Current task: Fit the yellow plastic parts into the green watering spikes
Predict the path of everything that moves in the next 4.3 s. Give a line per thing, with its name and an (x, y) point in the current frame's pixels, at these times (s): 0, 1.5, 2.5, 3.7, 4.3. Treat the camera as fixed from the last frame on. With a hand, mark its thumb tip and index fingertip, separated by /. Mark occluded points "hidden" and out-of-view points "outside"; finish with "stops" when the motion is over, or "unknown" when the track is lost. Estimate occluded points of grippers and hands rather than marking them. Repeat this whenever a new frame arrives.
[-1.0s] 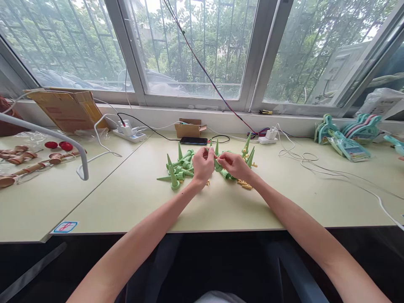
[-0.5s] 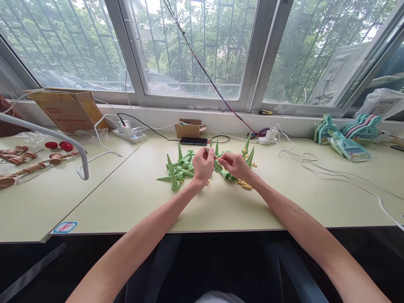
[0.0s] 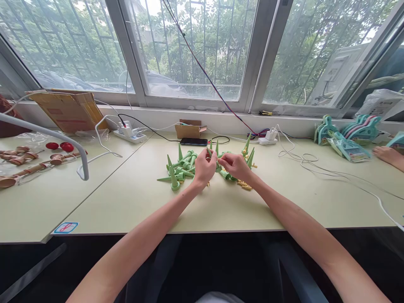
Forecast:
green watering spike: (209, 153) (213, 154) (221, 158) (214, 154) (219, 154)
left hand: (216, 152)/(216, 156) (220, 151)/(218, 161) (227, 161)/(224, 168) (220, 152)/(220, 158) (225, 161)/(224, 158)
right hand: (219, 160)/(224, 167) (224, 152)/(230, 163) (224, 153)/(226, 161) (222, 156)/(230, 165) (224, 153)/(231, 162)

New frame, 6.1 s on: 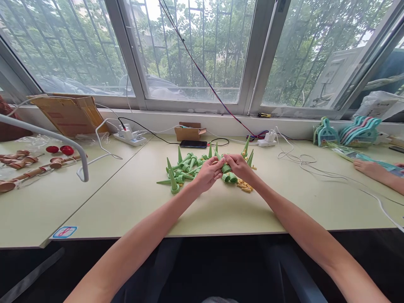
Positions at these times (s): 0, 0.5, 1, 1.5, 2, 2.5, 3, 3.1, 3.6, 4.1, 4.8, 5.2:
green watering spike: (222, 160) (220, 157) (218, 163) (217, 159) (216, 159) (216, 160) (216, 160) (216, 159) (216, 159) (216, 158) (214, 158) (218, 162)
left hand: (226, 159)/(218, 163) (227, 160)/(220, 162) (222, 153)/(220, 160) (220, 153)/(224, 159) (220, 154)/(224, 160) (220, 155)/(223, 164) (221, 154)/(218, 167) (221, 155)/(218, 167) (220, 154)/(219, 166) (217, 153)/(215, 165) (213, 151)/(215, 163) (222, 156)/(221, 165)
right hand: (224, 156)/(230, 166) (224, 156)/(230, 166) (222, 156)/(228, 167) (217, 167)/(226, 171) (218, 170)/(223, 174) (217, 170)/(219, 174) (218, 170)/(221, 174) (218, 170)/(221, 175) (217, 170)/(222, 174) (216, 169)/(225, 172) (217, 163)/(226, 171) (222, 157)/(228, 169)

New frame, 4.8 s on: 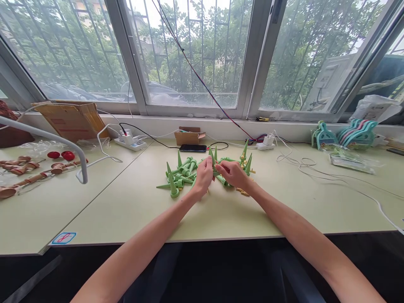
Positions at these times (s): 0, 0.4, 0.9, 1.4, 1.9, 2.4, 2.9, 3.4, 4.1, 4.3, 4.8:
green watering spike: (213, 162) (217, 165) hidden hidden hidden hidden hidden hidden (243, 154) (243, 153) (240, 148)
left hand: (212, 155)/(214, 167) (221, 160)/(220, 169) (227, 169)/(225, 177) (232, 177)/(230, 183) (234, 183)/(234, 190) (228, 160)/(233, 157) (231, 164)/(231, 163) (232, 162)/(232, 159) (235, 156)/(233, 156) (234, 158)/(233, 158) (234, 162)/(233, 162)
right hand: (216, 167)/(225, 174) (221, 161)/(227, 173) (224, 160)/(230, 167) (234, 152)/(238, 162) (242, 149)/(243, 158) (245, 148)/(246, 156) (247, 146)/(246, 151) (247, 146)/(246, 152) (246, 146)/(244, 150) (246, 146)/(243, 149) (245, 144)/(241, 145)

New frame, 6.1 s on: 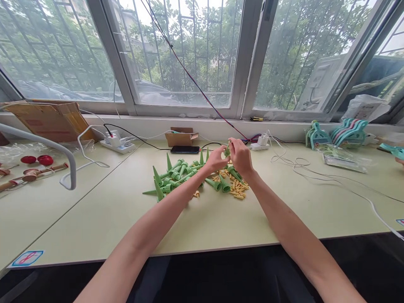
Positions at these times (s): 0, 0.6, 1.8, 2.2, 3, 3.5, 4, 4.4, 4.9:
green watering spike: hidden hidden hidden (216, 179) (215, 174) (212, 169) (211, 172) (211, 162) (216, 169)
left hand: (229, 158)/(229, 150) (230, 157)/(228, 160) (223, 160)/(220, 154) (218, 181)/(216, 179) (218, 179)/(217, 174) (213, 174)/(216, 170) (217, 178)/(217, 175) (212, 173)/(214, 172) (216, 180)/(217, 174)
right hand: (231, 143)/(227, 140) (249, 140)/(246, 140) (237, 148)/(237, 149) (237, 147)/(240, 143) (223, 158)/(221, 158) (215, 166)/(215, 170) (217, 177)/(214, 177) (214, 180)/(216, 181) (219, 180)/(217, 182)

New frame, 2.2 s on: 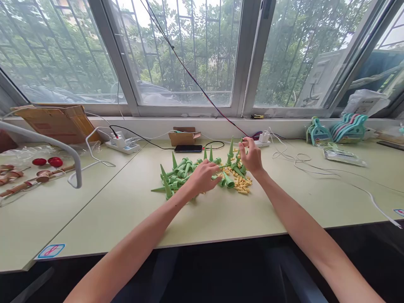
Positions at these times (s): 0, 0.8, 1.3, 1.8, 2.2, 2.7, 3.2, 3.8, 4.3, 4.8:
green watering spike: (220, 174) (220, 169) (217, 165) (215, 168) (216, 158) (221, 165) (219, 170) (215, 166) (212, 162) (205, 159)
left hand: (222, 177)/(220, 175) (223, 174)/(222, 169) (217, 169)/(220, 165) (221, 173)/(221, 171) (217, 169)/(218, 168) (221, 176)/(221, 169) (220, 175)/(221, 169) (218, 171)/(219, 168) (215, 164)/(216, 167) (211, 159)/(209, 164)
right hand: (240, 143)/(242, 140) (226, 154)/(225, 154) (219, 162)/(219, 166) (221, 173)/(218, 173) (218, 176)/(220, 177) (223, 175)/(221, 178) (223, 173)/(218, 177) (219, 168)/(212, 170) (217, 164)/(211, 163) (215, 165)/(215, 167)

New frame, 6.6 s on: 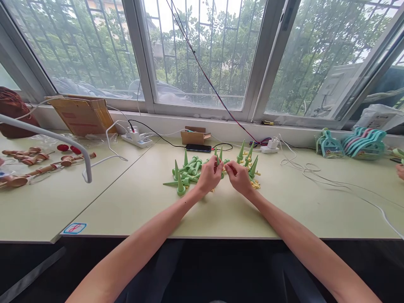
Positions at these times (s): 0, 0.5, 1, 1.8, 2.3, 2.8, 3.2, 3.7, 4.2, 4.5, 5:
left hand: (224, 163)/(220, 167) (224, 164)/(222, 167) (224, 166)/(223, 165) (220, 162)/(219, 162) (222, 163)/(220, 163) (223, 161)/(219, 168) (223, 161)/(219, 169) (222, 160)/(218, 168) (219, 158)/(217, 167) (223, 160)/(219, 169) (216, 155)/(218, 161)

